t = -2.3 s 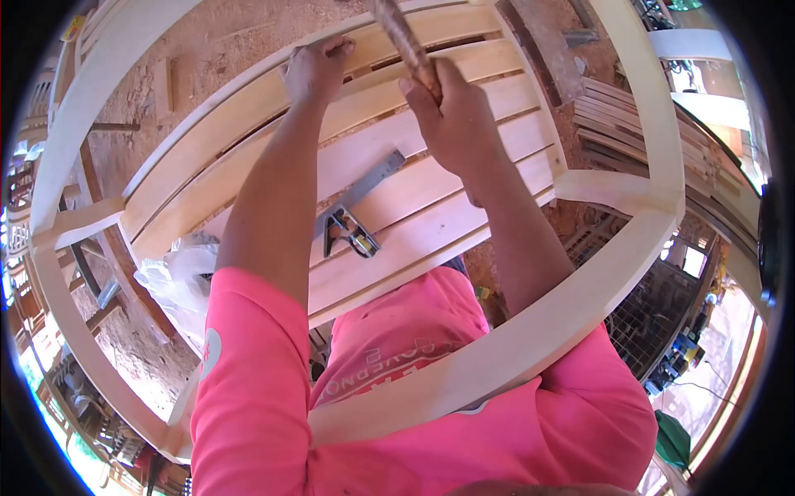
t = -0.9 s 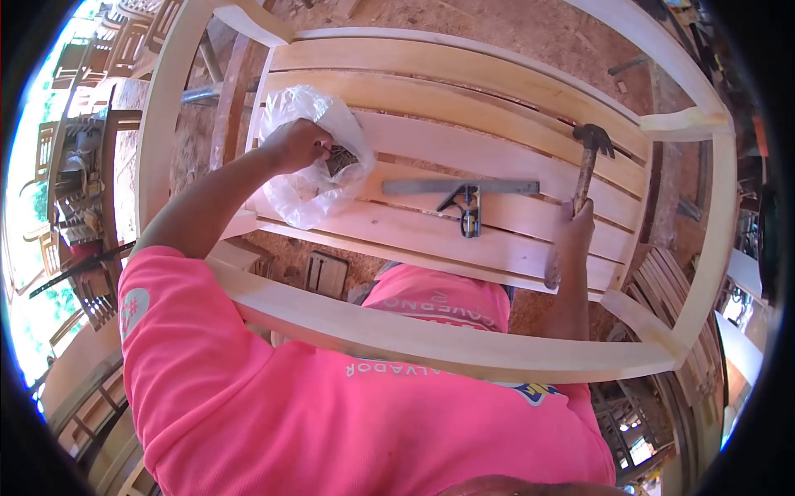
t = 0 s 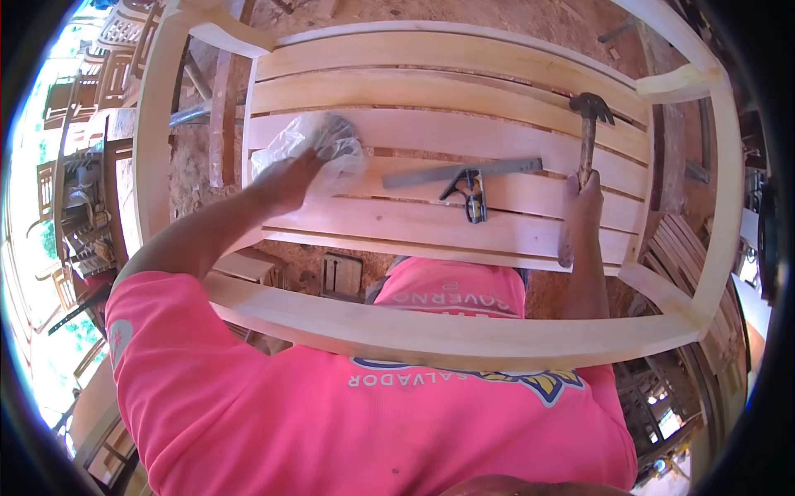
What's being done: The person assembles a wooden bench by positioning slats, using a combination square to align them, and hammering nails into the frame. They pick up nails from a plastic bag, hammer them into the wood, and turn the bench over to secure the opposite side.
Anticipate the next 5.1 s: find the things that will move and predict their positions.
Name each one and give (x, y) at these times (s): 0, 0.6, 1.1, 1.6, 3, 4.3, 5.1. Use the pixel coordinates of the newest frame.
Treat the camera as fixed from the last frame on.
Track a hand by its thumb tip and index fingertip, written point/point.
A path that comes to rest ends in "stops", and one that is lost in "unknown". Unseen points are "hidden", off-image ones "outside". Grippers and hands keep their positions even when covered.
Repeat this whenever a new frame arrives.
claw hammer with wooden handle: (586, 155) (586, 157) (586, 157) (587, 157) (414, 62) (573, 163) (582, 193)
plastic bag of nails: (313, 155) (277, 135) (265, 82) (287, 93) stops
left hand: (300, 188)/(321, 160) (232, 126)/(251, 106) (226, 49)/(230, 39) (270, 16)/outside (383, 47)/(380, 43) (318, 186)/(312, 186) (350, 302)/(341, 293)
right hand: (573, 174)/(582, 176) (573, 173)/(582, 176) (573, 174)/(582, 176) (573, 174)/(581, 176) (428, 104)/(432, 59) (561, 191)/(575, 154) (572, 295)/(570, 241)

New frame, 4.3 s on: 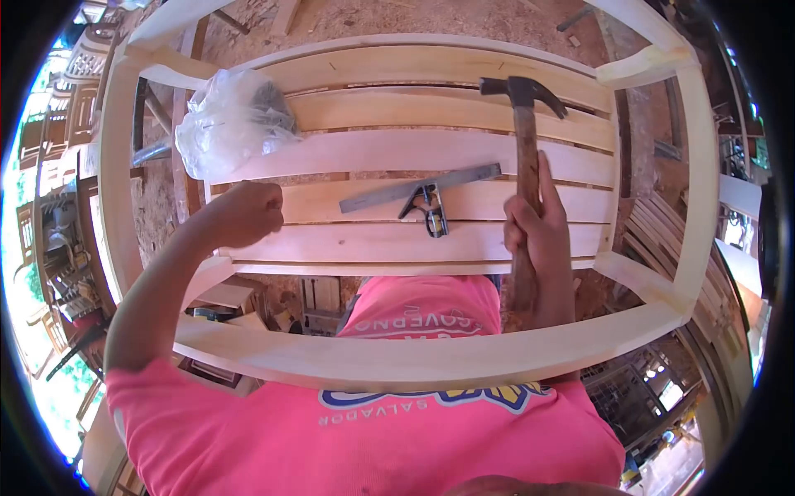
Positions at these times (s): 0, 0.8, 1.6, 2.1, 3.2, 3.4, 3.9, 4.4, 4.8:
claw hammer with wooden handle: (528, 167) (534, 204) (549, 206) (579, 89) (531, 112) (579, 110) (597, 129) (530, 123) (525, 121)
left hand: (275, 220)/(269, 221) (313, 335)/(305, 326) (327, 287)/(318, 284) (461, 73)/(450, 37) (464, 77)/(444, 38) stops
right hand: (516, 199)/(530, 157) (533, 307)/(526, 253) (531, 244)/(555, 193) (560, 140)/(596, 101) (531, 143)/(549, 134) (552, 134)/(572, 126) (542, 132)/(558, 139) (526, 142)/(539, 146) (518, 145)/(530, 147)

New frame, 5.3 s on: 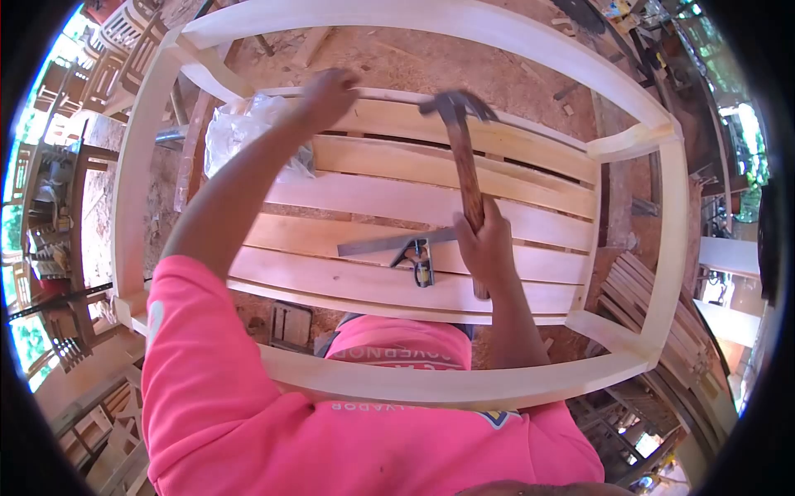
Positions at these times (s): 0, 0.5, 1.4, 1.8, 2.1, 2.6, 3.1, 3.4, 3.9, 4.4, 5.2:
claw hammer with wooden handle: (467, 174) (415, 129) (398, 121) (415, 117) (395, 146) (406, 145) (399, 156) (415, 169) (513, 225) (531, 235) (470, 286)
plastic bag of nails: (248, 136) (248, 136) (248, 136) (248, 136) (248, 136) (248, 136) (262, 147) (260, 137) (260, 143) (279, 147) (264, 238)
left hand: (357, 97)/(358, 83) (318, 130)/(310, 107) (318, 128)/(310, 106) (317, 128)/(310, 106) (318, 131)/(311, 109) (318, 128)/(309, 107) (258, 126)/(225, 117) (255, 115)/(254, 119) (254, 122)/(241, 110) (255, 137)/(253, 134) (226, 235)/(235, 187)
right hand: (459, 213)/(470, 201) (403, 197)/(418, 165) (386, 196)/(405, 182) (402, 192)/(419, 187) (400, 192)/(419, 194) (404, 192)/(423, 192) (407, 201)/(424, 195) (420, 219)/(429, 219) (489, 296)/(492, 301) (502, 316)/(501, 312) (462, 371)/(467, 354)

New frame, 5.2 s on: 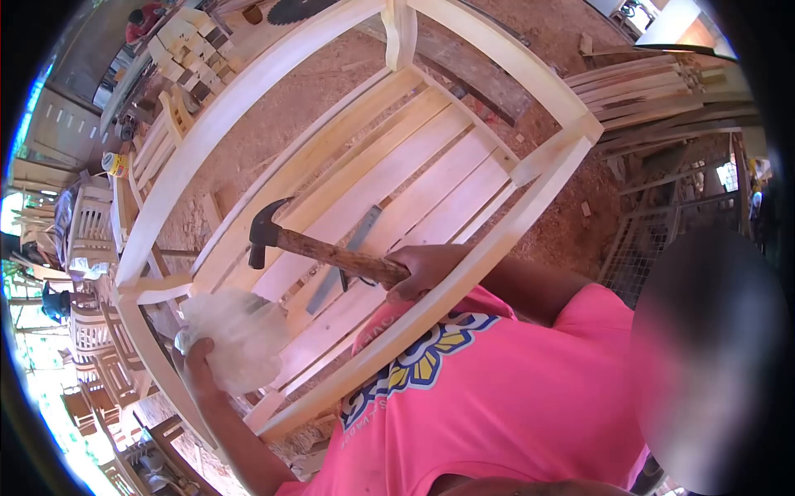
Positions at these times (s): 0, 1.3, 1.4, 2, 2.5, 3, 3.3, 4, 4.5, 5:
claw hammer with wooden handle: (329, 254) (585, 252) (597, 226) (521, 93) (527, 114) (525, 110) (529, 113) hidden hidden hidden
plastic bag of nails: (238, 337) (231, 328) (241, 298) (472, 61) (478, 39) (480, 47) (470, 39) stops
left hand: (206, 343)/(199, 323) (196, 322)/(190, 299) (207, 289)/(200, 266) (453, 60)/(447, 58) (460, 34)/(458, 33) (475, 46)/(463, 48) (445, 57)/(428, 58) (393, 136)/(366, 128) (367, 156)/(344, 135) (357, 165)/(339, 145)
right hand: (390, 304)/(397, 290) (591, 284)/(597, 286) (596, 253)/(602, 259) (548, 116)/(553, 112) (558, 138)/(561, 133) (542, 128)/(547, 122) (544, 129)/(546, 119) (431, 103)/(414, 83) (427, 106)/(404, 87) (426, 103)/(404, 87)

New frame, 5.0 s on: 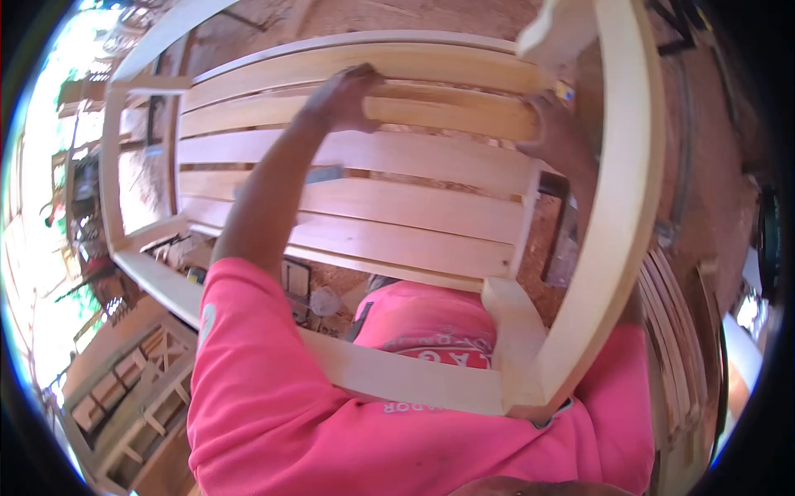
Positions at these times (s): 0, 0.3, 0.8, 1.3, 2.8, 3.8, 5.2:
yellowish wooden slat: (342, 105) (366, 101) (375, 107) stops
pale pinkish wooden slat: (342, 149) (342, 149) (398, 149) (386, 151) (399, 165) stops
pale pink and tan wooden slat: (335, 197) (335, 197) (335, 197) (335, 197) (367, 202) (381, 197) (369, 202)
left hand: (374, 120)/(383, 81) (375, 120)/(385, 81) (371, 140)/(382, 101) (361, 167)/(376, 128) (399, 222)/(400, 184) (395, 219)/(405, 180) (320, 196)/(323, 165)
right hand: (524, 143)/(527, 100) (523, 143)/(528, 100) (532, 178)/(539, 141) (522, 194)/(526, 150) (501, 237)/(508, 197) (505, 237)/(518, 201) (504, 237)/(514, 204)

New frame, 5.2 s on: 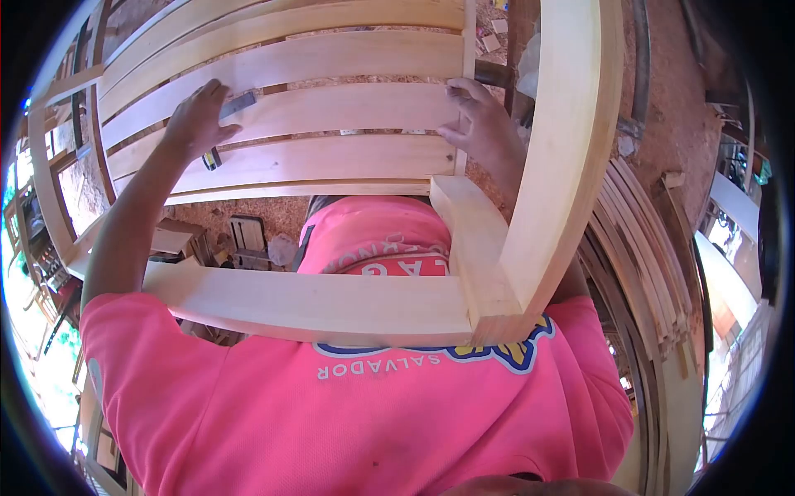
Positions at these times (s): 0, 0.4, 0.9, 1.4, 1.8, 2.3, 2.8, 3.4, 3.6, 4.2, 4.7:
metal combination square: (214, 130) (215, 123) (372, 123) (451, 101) (436, 101) (470, 83) (593, 28) outside outside outside hidden
pale pink and tan wooden slat: (280, 114) (301, 111) stops
small metal nail: hidden hidden hidden hidden (401, 35) hidden hidden hidden hidden (414, 276) (417, 272)
left hand: (234, 126)/(231, 93) (218, 125)/(222, 100) (421, 142)/(423, 118) (460, 69)/(466, 63) (413, 46)/(422, 44) (410, 8)/(423, 2) (360, 17)/(362, 13) (414, 378)/(393, 288) (410, 343)/(427, 289) (406, 328)/(425, 288) (408, 326)/(420, 296)
right hand: (443, 128)/(448, 91) (448, 119)/(452, 92) (432, 148)/(449, 89) (482, 148)/(485, 132) (470, 141)/(474, 141) (513, 128)/(520, 121) (600, 85)/(604, 97) (660, 29)/(653, 38) outside/(602, 1) outside (552, 170)/(570, 155)

